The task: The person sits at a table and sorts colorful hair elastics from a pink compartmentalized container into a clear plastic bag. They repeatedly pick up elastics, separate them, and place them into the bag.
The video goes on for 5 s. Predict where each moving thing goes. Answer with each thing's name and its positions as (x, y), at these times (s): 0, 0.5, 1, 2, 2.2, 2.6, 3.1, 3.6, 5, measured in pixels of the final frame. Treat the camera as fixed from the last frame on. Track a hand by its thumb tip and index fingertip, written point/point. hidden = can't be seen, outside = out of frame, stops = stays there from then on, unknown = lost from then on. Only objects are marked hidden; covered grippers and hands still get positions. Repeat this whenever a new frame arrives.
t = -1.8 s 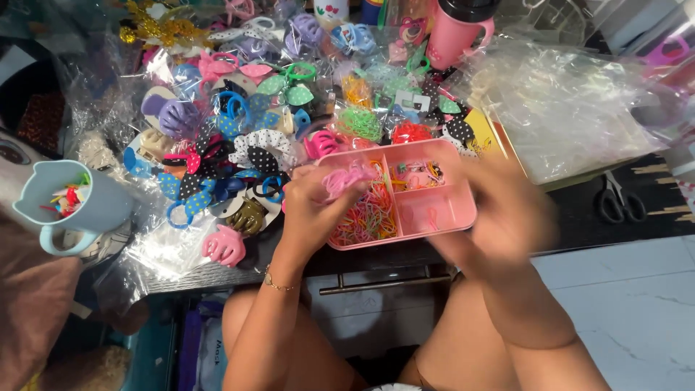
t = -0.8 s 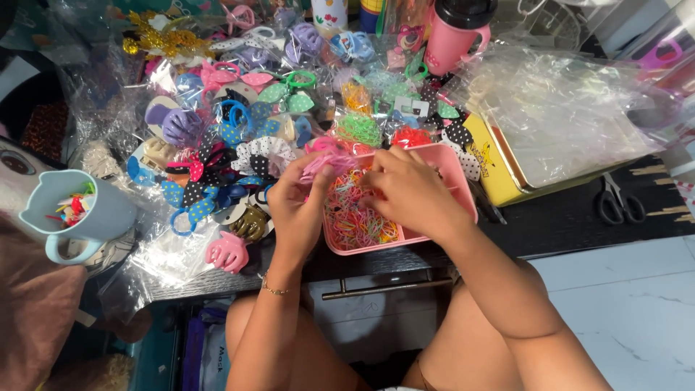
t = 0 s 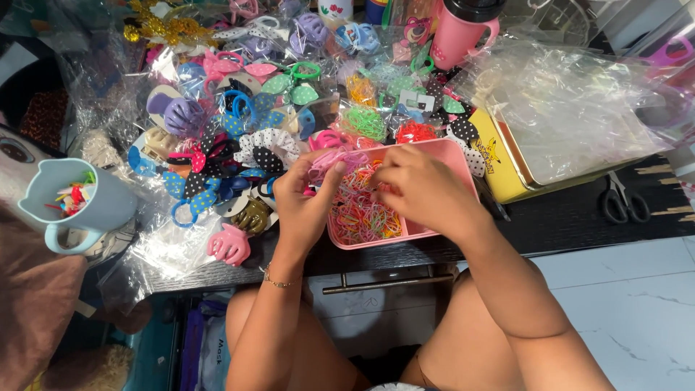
left hand: (341, 165)/(336, 154) (345, 167)/(341, 161) (346, 167)/(344, 157) (343, 162)/(338, 151) (342, 163)/(338, 153) (344, 163)/(339, 156) (342, 161)/(338, 154) (349, 168)/(338, 162) (354, 172)/(341, 180)
right hand: (376, 193)/(378, 185) (385, 182)/(386, 171) (387, 189)/(381, 178) (365, 185)/(366, 184) (377, 176)/(370, 178) (373, 196)/(369, 190) (372, 199)/(366, 193) (390, 159)/(384, 159) (417, 174)/(405, 179)

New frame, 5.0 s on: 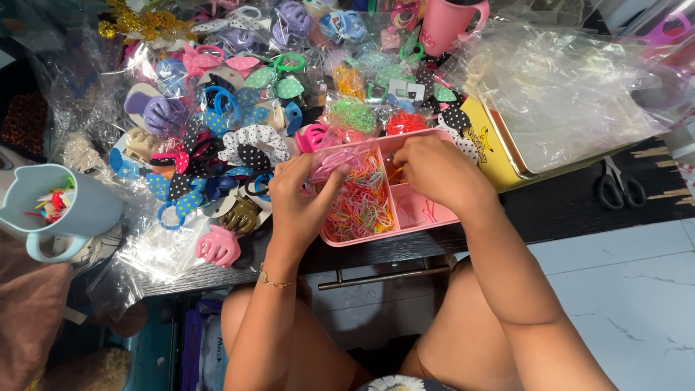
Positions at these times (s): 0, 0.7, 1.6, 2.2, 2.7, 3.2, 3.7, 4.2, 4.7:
left hand: (343, 167)/(330, 175) (343, 168)/(330, 178) (340, 169)/(328, 161) (335, 166)/(324, 161) (334, 166)/(327, 158) (333, 166)/(327, 159) (336, 169)/(328, 164) (337, 168)/(330, 164) (344, 173)/(334, 160)
right hand: (409, 165)/(397, 171) (415, 160)/(410, 154) (417, 124)/(413, 125) (407, 164)/(400, 165) (422, 169)/(414, 176) (418, 158)/(411, 159) (410, 160)/(406, 161) (404, 154)/(404, 152) (383, 146)/(394, 149)

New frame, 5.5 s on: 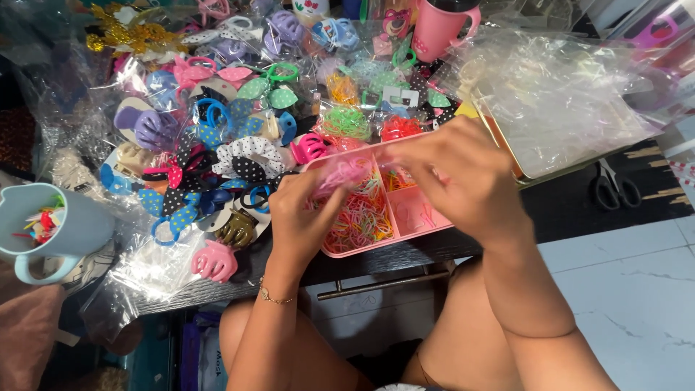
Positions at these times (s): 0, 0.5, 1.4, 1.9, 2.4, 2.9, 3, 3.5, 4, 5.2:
small clear plastic bag of pink elastics: (343, 174) (328, 171) (345, 174) (329, 170) (339, 185) (296, 157) (299, 158) (295, 156) stops
left hand: (347, 185)/(339, 174) (336, 175)/(326, 167) (346, 183)/(339, 170) (341, 177)/(330, 166) (358, 194)/(352, 168) (303, 162)/(289, 145) (307, 162)/(288, 137) (306, 160)/(288, 136) (306, 159)/(282, 135) (305, 159)/(281, 136)
right hand: (394, 160)/(389, 156) (413, 212)/(412, 222) (383, 169)/(377, 167) (373, 161)/(371, 132) (351, 188)/(352, 177) (358, 207)/(366, 201) (362, 209)/(367, 206) (368, 208)/(373, 207) (366, 188)/(360, 178) (367, 205)/(368, 199)

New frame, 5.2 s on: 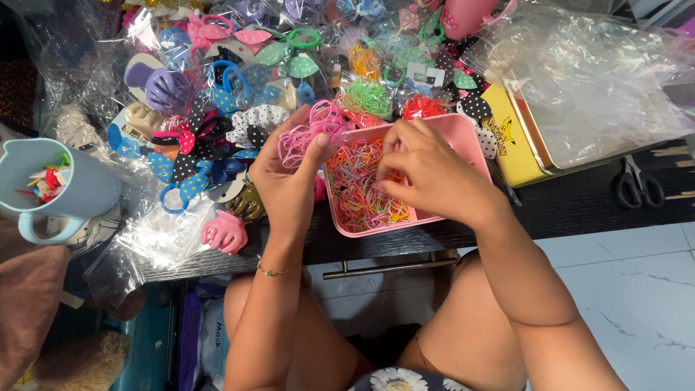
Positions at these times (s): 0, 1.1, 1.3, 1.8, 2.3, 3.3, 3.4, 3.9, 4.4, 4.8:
small clear plastic bag of pink elastics: (312, 135) (313, 135) (323, 138) (354, 153) (371, 160) (392, 116) (417, 100) (398, 124) stops
left hand: (325, 135)/(301, 109) (328, 138)/(304, 110) (341, 142)/(314, 107) (370, 163)/(358, 124) (375, 170)/(372, 135) (343, 144)/(339, 132) (340, 148)/(339, 147) (353, 164)/(338, 173) (344, 157)/(338, 168) (349, 172)/(340, 184)
right hand: (384, 190)/(386, 183) (382, 188)/(384, 186) (390, 170)/(393, 168) (421, 138)/(422, 130) (406, 130)/(387, 132) (428, 102)/(425, 98) (447, 91)/(446, 89) (421, 105)/(419, 106) (418, 111)/(417, 109) (416, 112)/(415, 111)

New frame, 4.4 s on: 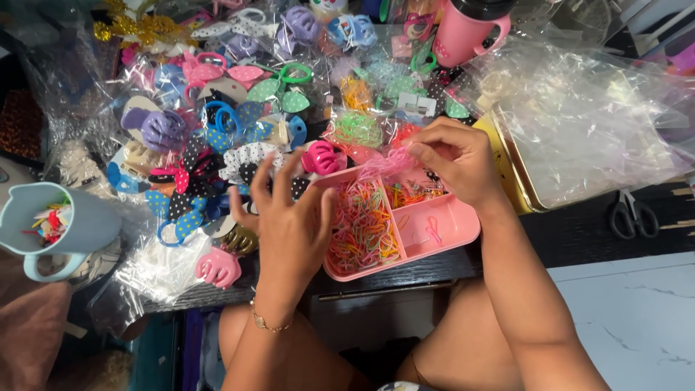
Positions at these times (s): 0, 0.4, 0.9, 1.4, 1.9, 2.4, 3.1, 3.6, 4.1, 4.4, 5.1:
small clear plastic bag of pink elastics: (392, 162) (390, 164) (385, 167) (387, 166) (384, 169) (388, 169) (384, 169) stops
pink compartment container of hair elastics: (392, 213) (392, 213) (392, 213) (391, 214) (386, 212) (381, 203) (380, 204) stops
left hand: (336, 197)/(331, 205) (341, 211)/(333, 221) (349, 216)/(342, 215) (329, 198)/(335, 192) (338, 175)/(339, 187) (325, 171)/(327, 179) (322, 191)/(321, 187) (317, 173)/(321, 179) (312, 169)/(317, 179) (315, 185)/(312, 182) (325, 200)/(328, 195)
right hand: (411, 149)/(410, 146) (408, 151)/(407, 148) (403, 151)/(404, 147) (406, 147)/(403, 149) (401, 151)/(399, 149) (401, 148)/(398, 148) (397, 146)/(395, 147) stops

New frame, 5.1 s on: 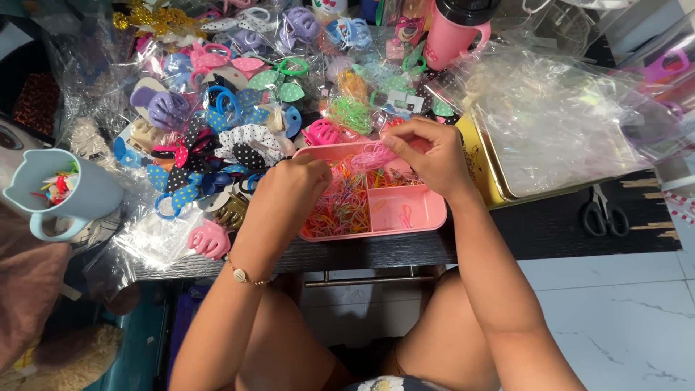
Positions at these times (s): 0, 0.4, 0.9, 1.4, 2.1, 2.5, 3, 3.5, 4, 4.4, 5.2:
small clear plastic bag of pink elastics: (374, 155) (373, 155) (350, 175) (327, 168) (287, 150) (297, 153) (294, 153) (276, 151) (284, 150) (278, 148) (285, 145)
left hand: (320, 187)/(323, 182) (363, 178)/(348, 134) (344, 167)/(340, 171) (323, 163)/(322, 161) (303, 157)/(289, 139) (314, 162)/(296, 140) (316, 164)/(306, 152) (290, 150)/(275, 141) (299, 154)/(279, 143) (295, 152)/(277, 141) (300, 152)/(281, 135)
right hand: (384, 139)/(382, 137) (391, 137)/(392, 129) (364, 167)/(364, 163) (337, 174)/(337, 153) (334, 192)/(331, 171) (329, 163)/(328, 164) (296, 125)/(297, 118) (338, 210)/(327, 196) (335, 174)/(326, 166) (308, 258)/(306, 247) (315, 260)/(302, 255)

